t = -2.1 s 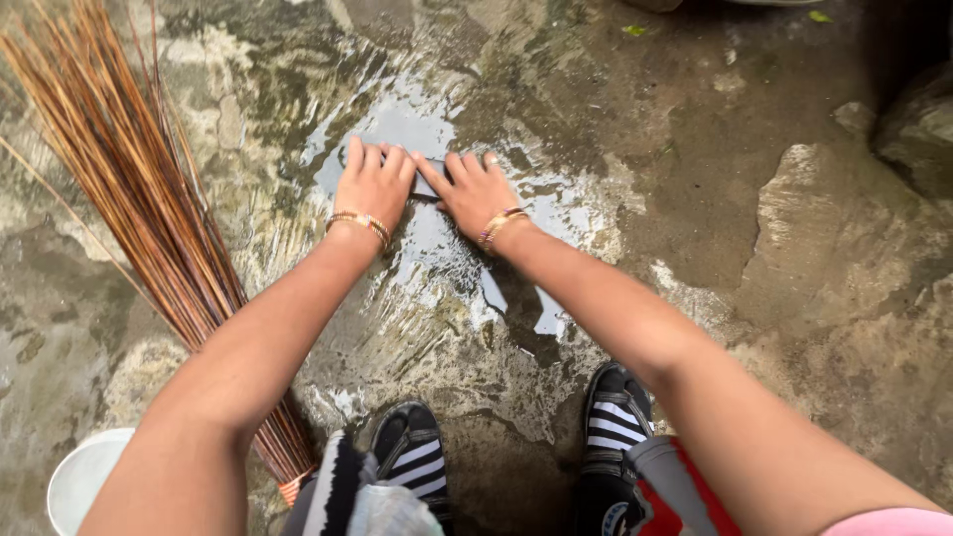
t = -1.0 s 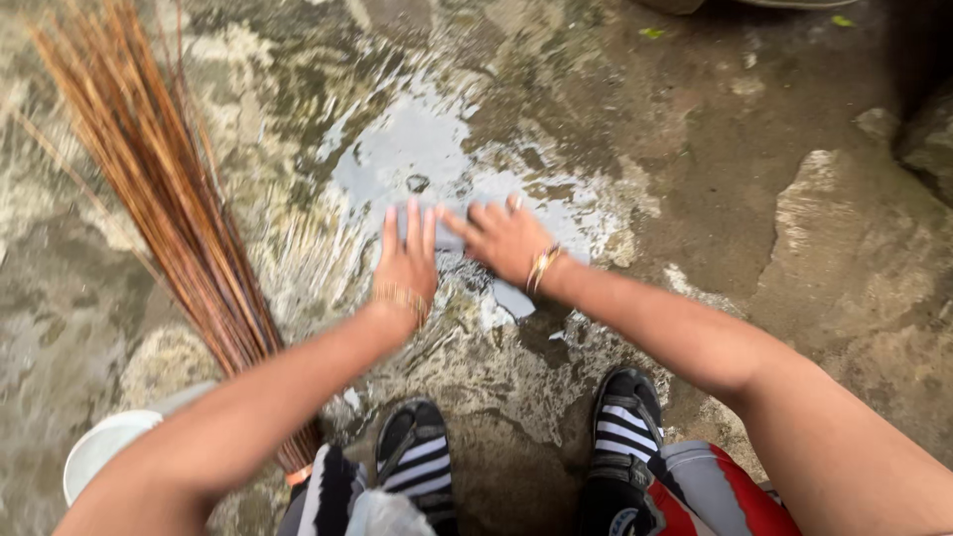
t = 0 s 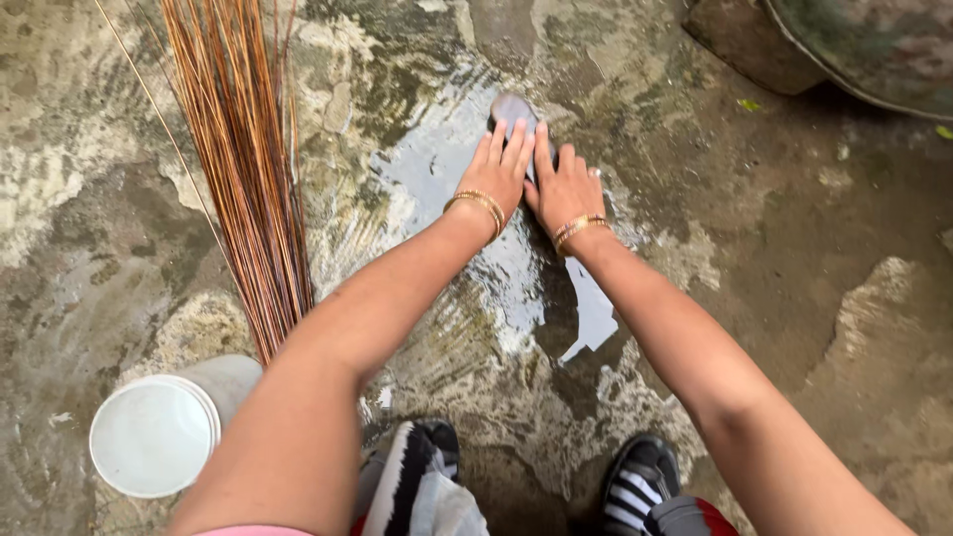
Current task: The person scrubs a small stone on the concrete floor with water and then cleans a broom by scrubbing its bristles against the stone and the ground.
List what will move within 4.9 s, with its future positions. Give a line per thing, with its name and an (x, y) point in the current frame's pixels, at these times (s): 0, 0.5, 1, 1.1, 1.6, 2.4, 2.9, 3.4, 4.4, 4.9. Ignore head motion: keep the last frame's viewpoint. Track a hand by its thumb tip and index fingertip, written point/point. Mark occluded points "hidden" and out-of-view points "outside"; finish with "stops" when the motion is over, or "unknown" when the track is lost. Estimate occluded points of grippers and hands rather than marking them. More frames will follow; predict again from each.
dark oval scrub brush: (527, 149) (411, 94) (416, 226) (415, 188) (474, 58) (444, 229) (415, 160) (576, 110) (492, 212) (488, 207)
left hand: (510, 183)/(528, 136) (412, 139)/(411, 82) (425, 264)/(415, 221) (429, 230)/(415, 188) (468, 104)/(477, 35) (438, 273)/(449, 225) (433, 205)/(428, 152) (559, 161)/(587, 94) (454, 259)/(508, 202) (450, 266)/(514, 208)
right hand: (525, 186)/(542, 128) (440, 121)/(431, 73) (442, 253)/(415, 197) (434, 215)/(413, 160) (491, 94)/(496, 38) (468, 257)/(460, 205) (450, 180)/(428, 136) (572, 151)/(598, 94) (499, 271)/(520, 219) (498, 280)/(522, 227)

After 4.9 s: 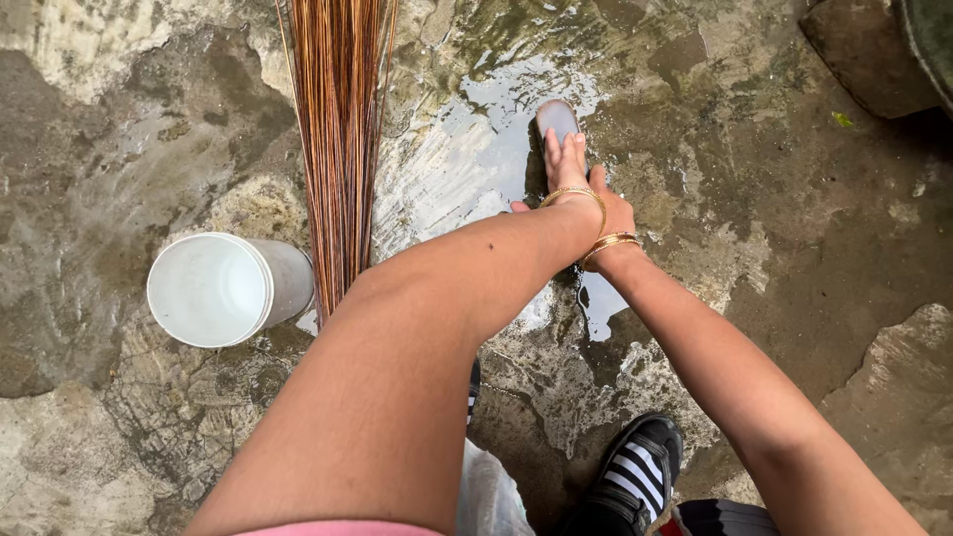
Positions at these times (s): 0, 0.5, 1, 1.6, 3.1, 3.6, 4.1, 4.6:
dark oval scrub brush: (566, 156) (567, 158) (560, 163) (563, 170) (562, 170) (540, 190) (547, 171) (547, 194)
left hand: (514, 205)/(588, 165) (615, 115)/(603, 108) (563, 176)/(581, 158) (562, 167)/(582, 151) (551, 167)/(572, 146) (515, 213)/(547, 162) (545, 184)/(556, 137) (527, 219)/(544, 187)
right hand: (555, 232)/(593, 185) (557, 204)/(578, 185) (571, 180)/(589, 172) (409, 216)/(424, 193) (582, 201)/(605, 126) (537, 232)/(566, 165) (558, 196)/(576, 149) (571, 221)/(575, 186)

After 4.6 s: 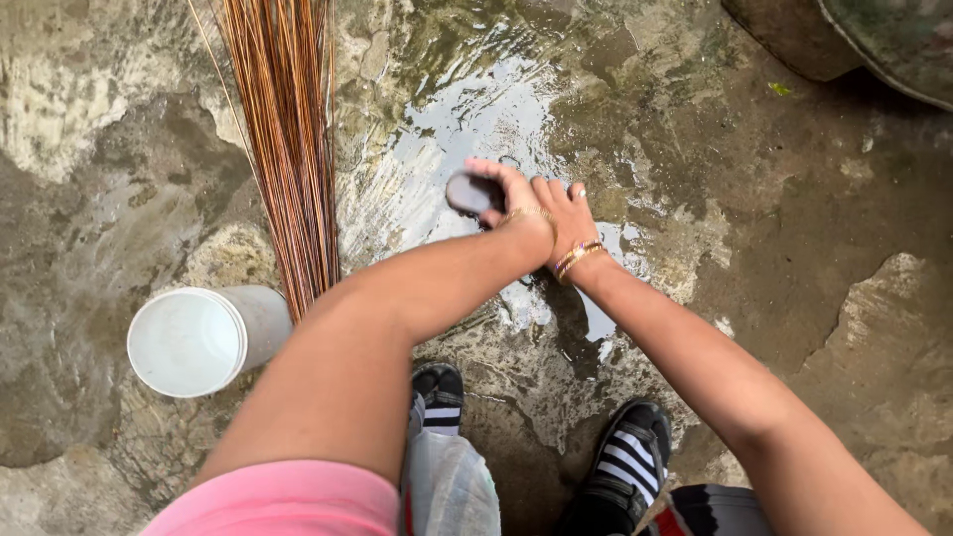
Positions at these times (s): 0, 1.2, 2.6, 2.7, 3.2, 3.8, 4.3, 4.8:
dark oval scrub brush: (502, 203) (533, 196) (528, 217) (529, 195) (484, 221) (481, 194) (475, 149) (476, 103)
left hand: (487, 229)/(500, 196) (509, 203)/(512, 172) (508, 223)/(503, 193) (506, 196)/(505, 167) (465, 219)/(468, 189) (494, 193)/(494, 154) (484, 156)/(491, 124) (481, 112)/(491, 76)
right hand: (528, 225)/(526, 191) (580, 215)/(553, 173) (555, 243)/(548, 187) (554, 225)/(552, 167) (500, 244)/(492, 189) (495, 225)/(508, 169) (486, 188)/(501, 142) (490, 139)/(501, 83)

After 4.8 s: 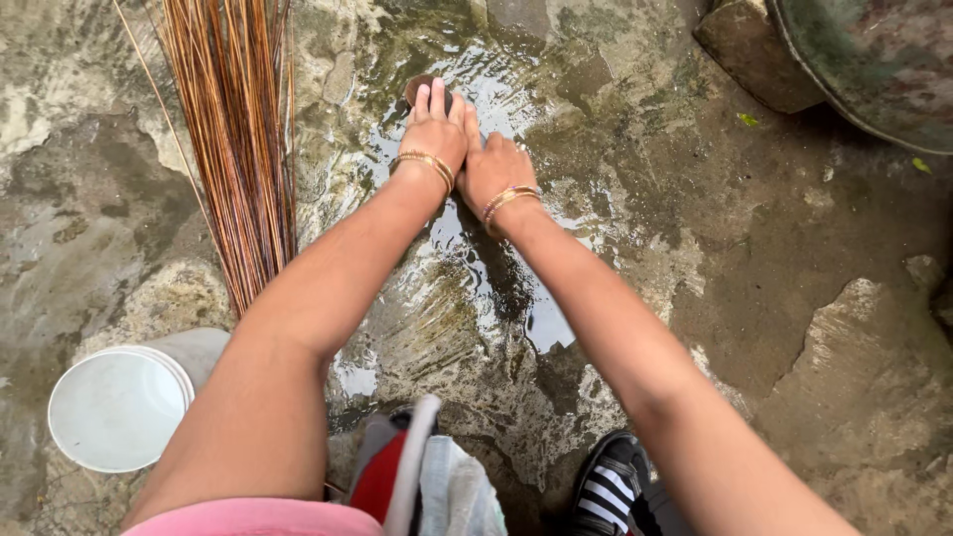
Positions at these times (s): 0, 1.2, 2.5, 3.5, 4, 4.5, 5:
dark oval scrub brush: (450, 131) (438, 168) (412, 135) (458, 230) (470, 140) (467, 169) (484, 222)
left hand: (455, 139)/(465, 102) (439, 187)/(448, 142) (408, 148)/(423, 106) (462, 235)/(469, 190) (466, 155)/(484, 117) (468, 184)/(480, 142) (470, 234)/(484, 191)
right hand: (465, 171)/(477, 114) (453, 206)/(459, 143) (423, 177)/(431, 112) (473, 264)/(481, 200) (476, 184)/(498, 121) (485, 204)/(495, 143) (494, 257)/(505, 193)

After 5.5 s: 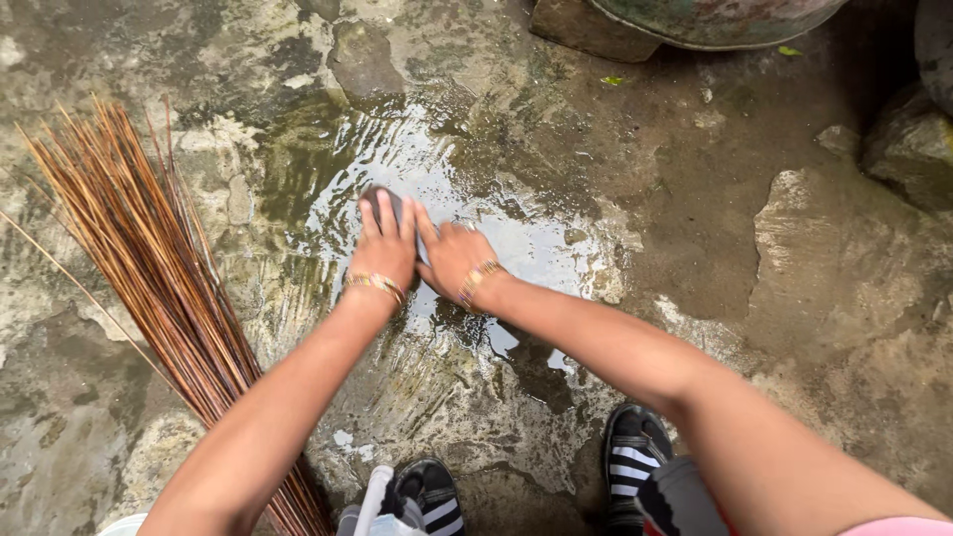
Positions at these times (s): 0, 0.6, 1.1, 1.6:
dark oval scrub brush: (408, 229) (291, 265) (358, 183) (297, 257)
left hand: (404, 244)/(405, 198) (297, 277)/(287, 227) (353, 201)/(358, 155) (310, 272)/(287, 226)
right hand: (420, 268)/(425, 203) (318, 269)/(302, 234) (380, 206)/(379, 159) (326, 261)/(299, 221)

